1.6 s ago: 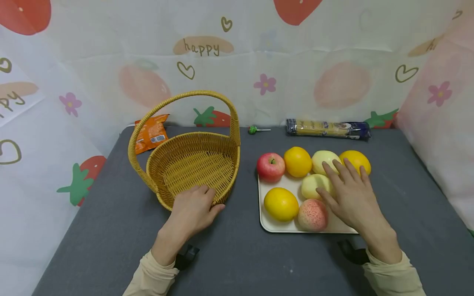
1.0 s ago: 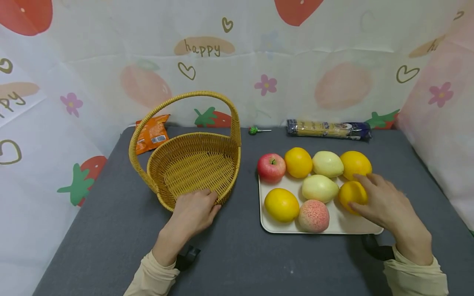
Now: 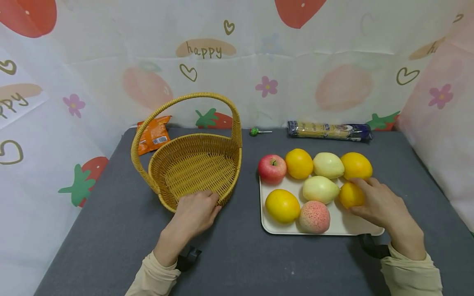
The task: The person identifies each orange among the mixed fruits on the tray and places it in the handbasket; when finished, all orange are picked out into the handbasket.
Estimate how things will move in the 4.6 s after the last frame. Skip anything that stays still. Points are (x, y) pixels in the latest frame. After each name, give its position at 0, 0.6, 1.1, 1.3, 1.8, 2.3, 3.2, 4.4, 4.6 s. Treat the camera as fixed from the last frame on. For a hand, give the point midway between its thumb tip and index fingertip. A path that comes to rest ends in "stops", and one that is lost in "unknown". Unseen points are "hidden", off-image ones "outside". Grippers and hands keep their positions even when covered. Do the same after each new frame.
orange: (353, 196) (356, 191) (349, 183) (343, 176) (315, 160) (280, 157) (218, 166) stops
right hand: (337, 192) (340, 188) (336, 179) (330, 173) (303, 160) (269, 159) (214, 163) stops

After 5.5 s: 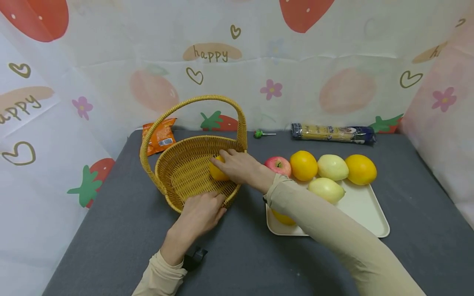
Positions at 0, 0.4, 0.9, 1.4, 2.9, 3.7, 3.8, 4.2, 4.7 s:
orange: (361, 169) (361, 169) (361, 169) (361, 169) (358, 169) (360, 166) (362, 164) (354, 156) (325, 146)
right hand: (217, 165) (224, 160) (279, 157) (335, 155) (338, 167) (344, 165) (346, 163) (340, 155) (312, 148)

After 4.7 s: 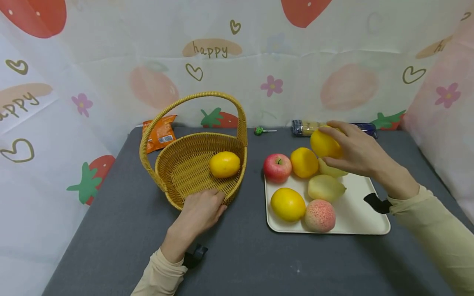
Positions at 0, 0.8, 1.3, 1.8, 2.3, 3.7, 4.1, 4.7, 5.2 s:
orange: (327, 143) (269, 150) (238, 159) (225, 168) (210, 165) (195, 148) (196, 149) (200, 154) (200, 154)
right hand: (313, 145) (259, 154) (232, 164) (221, 172) (208, 170) (190, 153) (190, 152) (196, 153) (197, 152)

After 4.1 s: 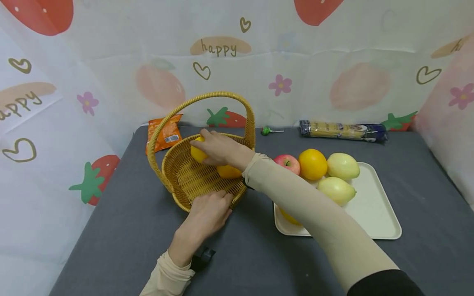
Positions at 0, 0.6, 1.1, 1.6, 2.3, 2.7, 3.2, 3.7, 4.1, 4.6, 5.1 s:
orange: (313, 164) (313, 164) (313, 164) (313, 164) (313, 164) (313, 165) (311, 166) (312, 166) (312, 158) (303, 144) (274, 146)
right hand: (197, 152) (203, 153) (204, 152) (212, 153) (279, 148) (295, 156) (297, 164) (297, 164) (299, 158) (291, 145) (264, 147)

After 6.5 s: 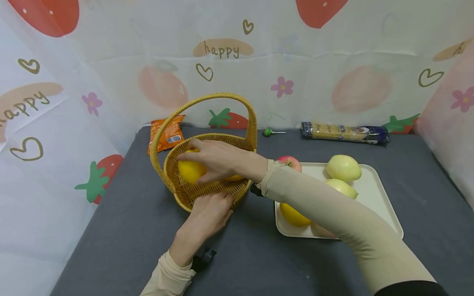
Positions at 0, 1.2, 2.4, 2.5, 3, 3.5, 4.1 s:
orange: (193, 167) (194, 176) (193, 176) (193, 176) (203, 180) stops
right hand: (188, 170) (190, 177) (198, 173) (199, 174) (226, 164) (272, 174) (285, 204)

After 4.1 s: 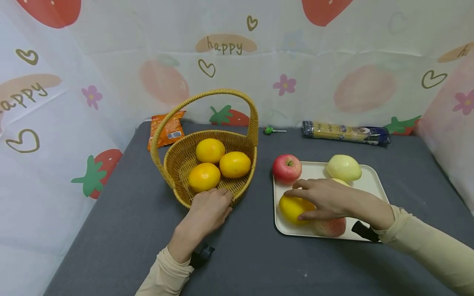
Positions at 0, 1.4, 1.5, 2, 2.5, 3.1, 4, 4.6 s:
orange: (297, 207) (280, 181) (272, 176) (242, 173) (235, 172) (230, 175) (225, 180) (226, 180)
right hand: (285, 202) (269, 180) (262, 174) (237, 167) (228, 166) (226, 176) stops

